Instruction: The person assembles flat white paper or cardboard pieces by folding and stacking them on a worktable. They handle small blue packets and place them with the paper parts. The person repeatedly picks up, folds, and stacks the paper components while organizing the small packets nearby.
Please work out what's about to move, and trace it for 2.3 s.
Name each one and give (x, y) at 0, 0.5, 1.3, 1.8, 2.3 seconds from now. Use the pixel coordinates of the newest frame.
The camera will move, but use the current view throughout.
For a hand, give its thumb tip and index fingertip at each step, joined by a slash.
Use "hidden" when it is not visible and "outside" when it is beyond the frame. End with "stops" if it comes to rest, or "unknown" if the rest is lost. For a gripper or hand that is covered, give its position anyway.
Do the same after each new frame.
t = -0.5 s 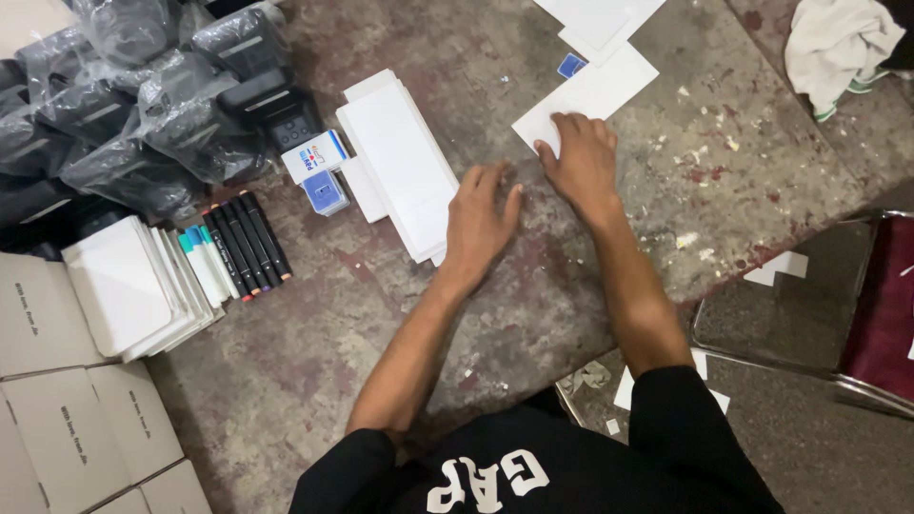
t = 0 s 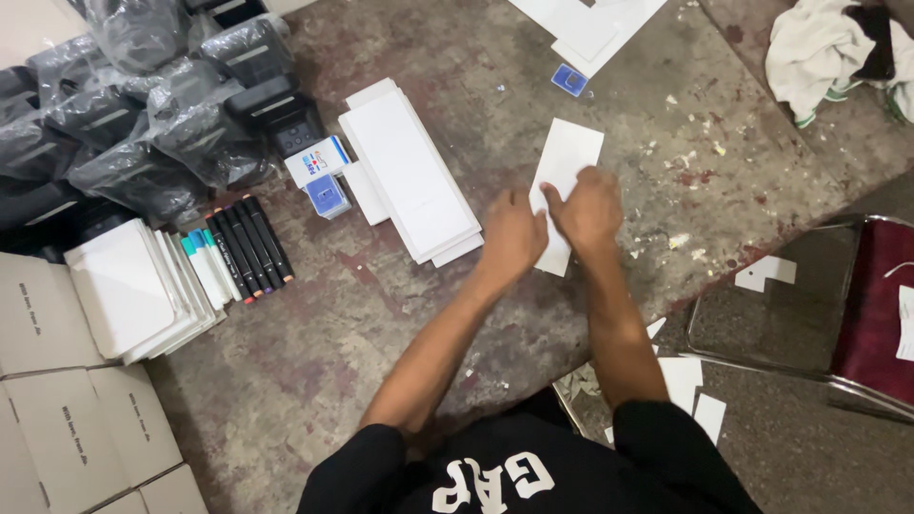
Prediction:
white rectangular card: (566, 194) (555, 185) (401, 163) (393, 179) (398, 179)
left hand: (541, 214)/(525, 189) (554, 209)/(519, 184) (400, 196)/(373, 180) (407, 210)/(369, 193) (423, 202)/(388, 179)
right hand: (543, 187)/(582, 177) (571, 187)/(588, 198) (426, 161)/(435, 147) (413, 182)/(422, 158) (428, 175)/(440, 151)

